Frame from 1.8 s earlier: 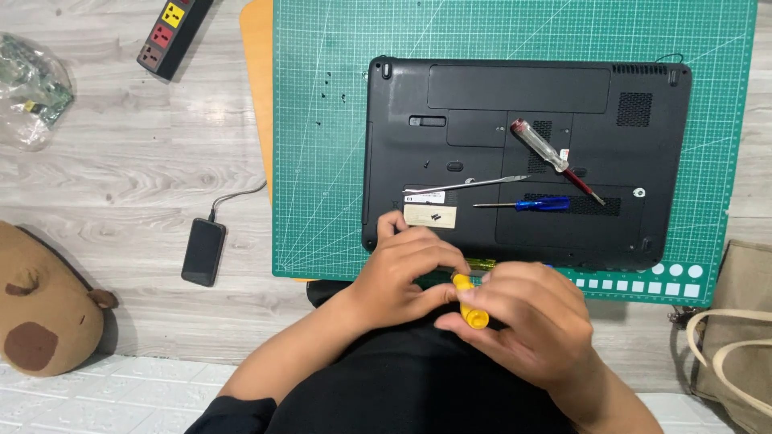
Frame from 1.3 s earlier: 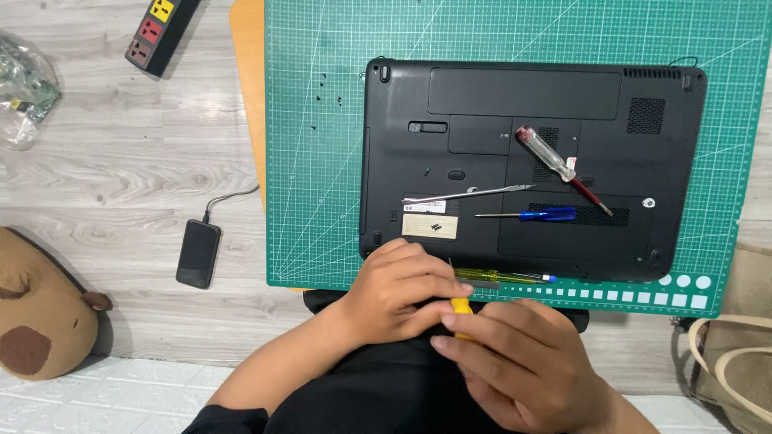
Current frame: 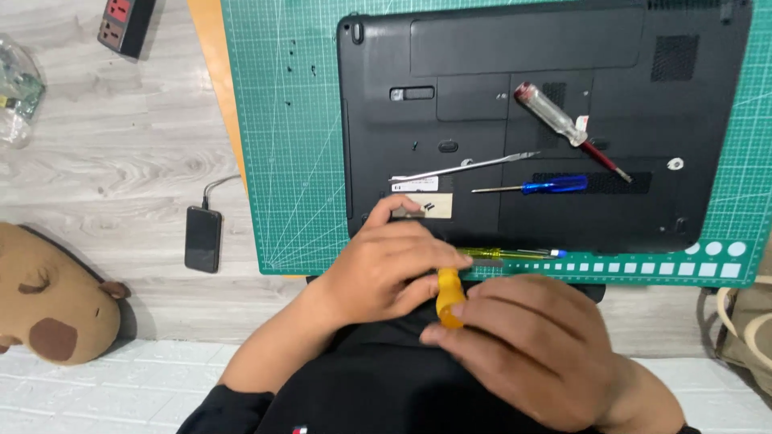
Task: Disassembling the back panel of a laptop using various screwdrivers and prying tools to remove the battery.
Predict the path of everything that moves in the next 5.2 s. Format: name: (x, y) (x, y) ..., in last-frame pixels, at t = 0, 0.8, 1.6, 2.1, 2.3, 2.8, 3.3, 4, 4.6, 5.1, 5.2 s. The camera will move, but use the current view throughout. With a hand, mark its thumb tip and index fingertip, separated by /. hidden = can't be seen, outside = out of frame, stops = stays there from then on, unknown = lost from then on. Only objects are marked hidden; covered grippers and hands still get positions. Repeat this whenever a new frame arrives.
yellow-handled screwdriver: (449, 287) (455, 261) (263, 165) (278, 161) (283, 162) (284, 162) (285, 162) (281, 179) (450, 246) (447, 247) (401, 243)
small blue-handled screwdriver: (531, 188) (531, 188) (535, 204) (519, 265) (487, 255) (479, 256) (498, 244) (518, 198) (509, 199) (537, 196) (538, 199)
left hand: (445, 279)/(466, 265) (439, 245)/(458, 251) (260, 183)/(283, 164) (273, 174)/(292, 157) (276, 175)/(297, 156) (281, 174)/(299, 157) (279, 173)/(297, 158) (283, 195)/(306, 197) (448, 251)/(426, 245) (450, 251)/(428, 243) (421, 243)/(410, 236)
right hand: (433, 343)/(437, 330) (465, 313)/(433, 312) (544, 195)/(552, 193) (519, 287)/(535, 259) (479, 272)/(497, 249) (469, 272)/(484, 252) (496, 264)/(516, 243) (529, 200)/(548, 192) (523, 201)/(532, 196) (559, 198)/(567, 190) (564, 201)/(571, 192)

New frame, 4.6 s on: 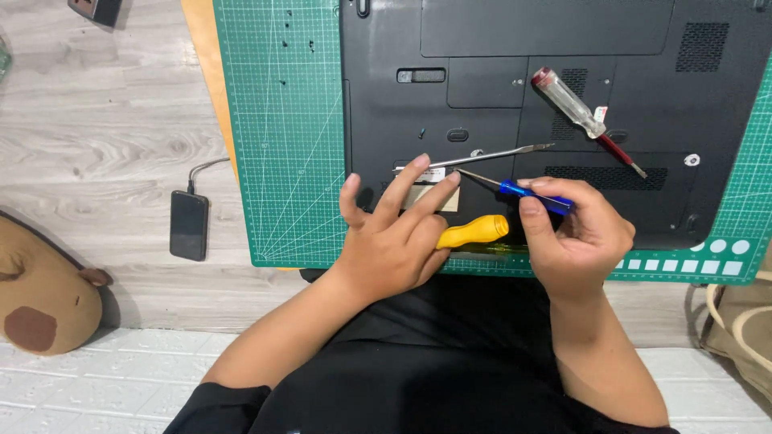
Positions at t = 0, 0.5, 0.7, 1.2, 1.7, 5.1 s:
yellow-handled screwdriver: (451, 237) (447, 238) (399, 234) (235, 195) (380, 313) hidden
small blue-handled screwdriver: (513, 189) (543, 187) (543, 190) outside (625, 340) hidden
left hand: (450, 243)/(425, 236) (451, 244)/(428, 234) (421, 234)/(408, 227) (280, 196)/(258, 194) (384, 335)/(397, 301) (219, 244)/(174, 258)
right hand: (528, 192)/(537, 187) (566, 190)/(573, 181) (571, 193)/(578, 183) outside (615, 341)/(604, 304) unknown

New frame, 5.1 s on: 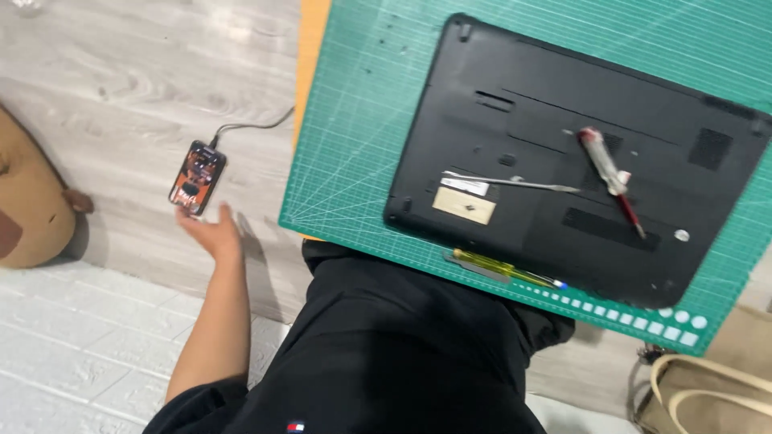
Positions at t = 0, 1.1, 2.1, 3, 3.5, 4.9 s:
yellow-handled screwdriver: hidden (363, 159) (395, 150) stops
small blue-handled screwdriver: hidden (598, 289) (507, 244) (515, 271) stops
left hand: (226, 205)/(179, 205) (348, 189)/(362, 189) (371, 175)/(381, 180) stops

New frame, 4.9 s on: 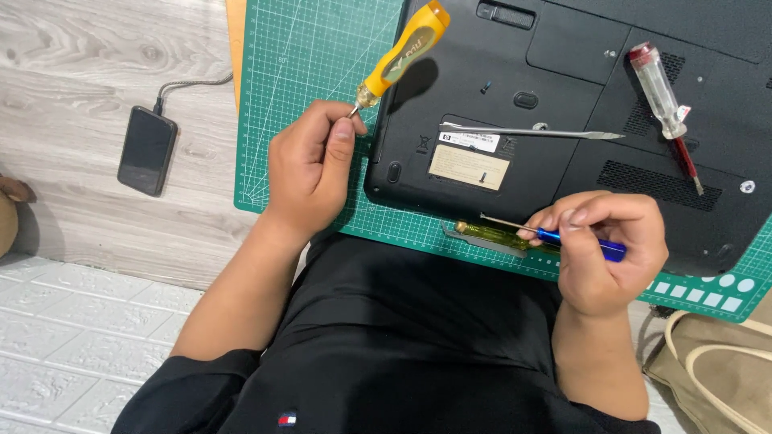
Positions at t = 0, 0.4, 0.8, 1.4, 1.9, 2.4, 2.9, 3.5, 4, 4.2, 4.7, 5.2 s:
yellow-handled screwdriver: (374, 87) (375, 87) (375, 87) (375, 88) (374, 88) (371, 93) (365, 88) (367, 88) (367, 87) (367, 88) (363, 90) (363, 127)
small blue-handled screwdriver: (550, 236) (553, 236) (585, 199) (591, 167) (584, 172) (585, 175) (576, 226) (554, 243) (551, 237) (552, 234) (547, 249) (548, 245)
left hand: (345, 123)/(359, 132) (345, 124)/(360, 133) (345, 126)/(359, 135) (345, 124)/(360, 134) (344, 125)/(359, 134) (342, 128)/(352, 144) (339, 127)/(350, 143) (341, 127)/(352, 143) (342, 126)/(353, 142) (342, 127)/(352, 142) (337, 128)/(346, 145) (408, 189)/(350, 187)
right hand: (570, 217)/(584, 218) (573, 217)/(592, 218) (618, 172)/(644, 180) (622, 138)/(644, 141) (617, 142)/(635, 150) (618, 145)/(637, 153) (607, 204)/(629, 208) (577, 222)/(593, 226) (571, 213)/(586, 217) (573, 211)/(589, 215) (567, 230)/(582, 240) (570, 223)/(582, 234)

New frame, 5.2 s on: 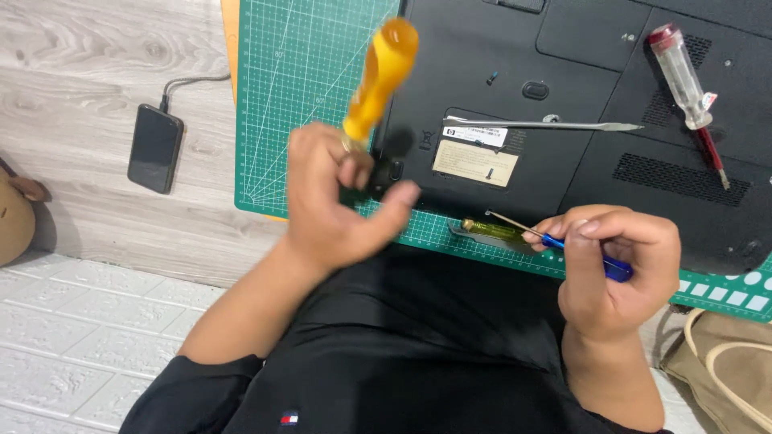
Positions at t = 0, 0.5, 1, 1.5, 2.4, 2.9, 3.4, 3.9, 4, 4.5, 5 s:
yellow-handled screwdriver: (361, 122) (476, 149) (473, 176) (472, 184) (473, 181) (471, 182) (471, 184) (470, 180) (468, 180) (552, 231) (540, 219)
small blue-handled screwdriver: (557, 244) (571, 244) (579, 249) (560, 249) (547, 259) (586, 231) (565, 233) (586, 180) (588, 179) (591, 183) (606, 184)
left hand: (409, 185)/(348, 185) (499, 210)/(435, 188) (487, 214)/(431, 199) (480, 209)/(432, 202) (482, 207)/(433, 202) (482, 209)/(433, 202) (481, 211)/(431, 203) (482, 211)/(432, 201) (481, 211)/(432, 202) (501, 217)/(470, 226) (513, 221)/(467, 216)
right hand: (581, 221)/(594, 232) (596, 224)/(612, 231) (605, 231)/(633, 230) (580, 232)/(600, 235) (557, 249)/(563, 256) (628, 210)/(653, 214) (593, 207)/(616, 209) (625, 145)/(648, 152) (629, 145)/(653, 153) (633, 151)/(654, 160) (657, 155)/(685, 160)

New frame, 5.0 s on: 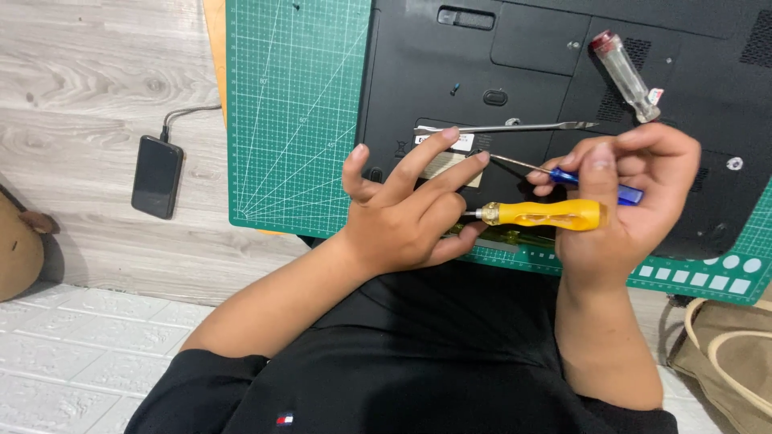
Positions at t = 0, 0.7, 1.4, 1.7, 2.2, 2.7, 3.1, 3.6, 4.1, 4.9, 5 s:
yellow-handled screwdriver: (507, 213) (447, 212) (432, 212) (431, 213) (431, 212) (475, 236) (648, 297) (764, 306) (738, 304) (716, 269) hidden
small blue-handled screwdriver: (563, 177) (738, 261) (695, 260) (687, 260) (734, 268) (596, 181) (588, 185) stops
left hand: (482, 217)/(441, 216) (461, 218)/(423, 215) (462, 217)/(431, 209) (460, 214)/(429, 211) (451, 214)/(428, 208) (450, 250)/(433, 232) (484, 260)/(477, 242) (486, 237)/(477, 226) (485, 238)/(478, 227) (547, 261)/(558, 249) (607, 259)/(625, 246)
right hand: (603, 146)/(628, 149) (758, 269)/outside (680, 258)/(748, 277) (680, 254)/(704, 274) (728, 269)/outside (595, 215)/(615, 220) (690, 331)/(729, 296) outside (738, 313)/outside outside outside/(757, 379)

